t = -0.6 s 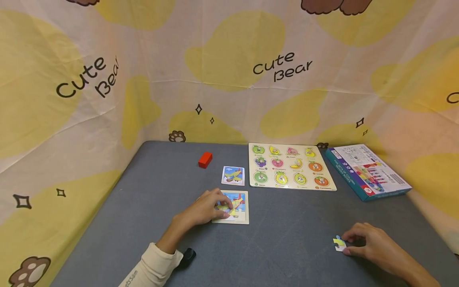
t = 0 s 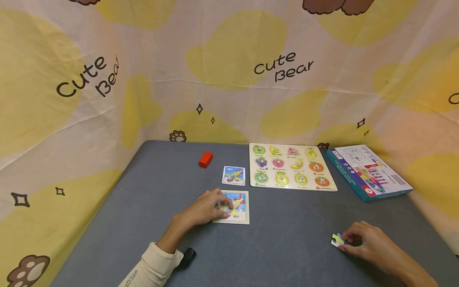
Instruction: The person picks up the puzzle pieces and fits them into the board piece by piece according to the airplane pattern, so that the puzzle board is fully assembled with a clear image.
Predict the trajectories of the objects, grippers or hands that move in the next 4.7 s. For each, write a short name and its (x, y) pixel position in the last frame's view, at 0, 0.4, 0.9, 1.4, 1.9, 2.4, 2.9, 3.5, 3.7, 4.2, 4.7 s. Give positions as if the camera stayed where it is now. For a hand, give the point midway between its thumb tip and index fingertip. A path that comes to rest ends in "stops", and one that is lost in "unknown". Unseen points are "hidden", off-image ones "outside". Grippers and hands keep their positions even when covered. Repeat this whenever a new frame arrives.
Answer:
yellow and blue jigsaw piece: (337, 240) (321, 230) (295, 221) (267, 214) (248, 214) (240, 215) stops
right hand: (338, 245) (320, 238) (294, 226) (268, 219) (249, 217) (241, 218) (239, 217) (236, 217) (236, 217) (237, 217) (239, 213)

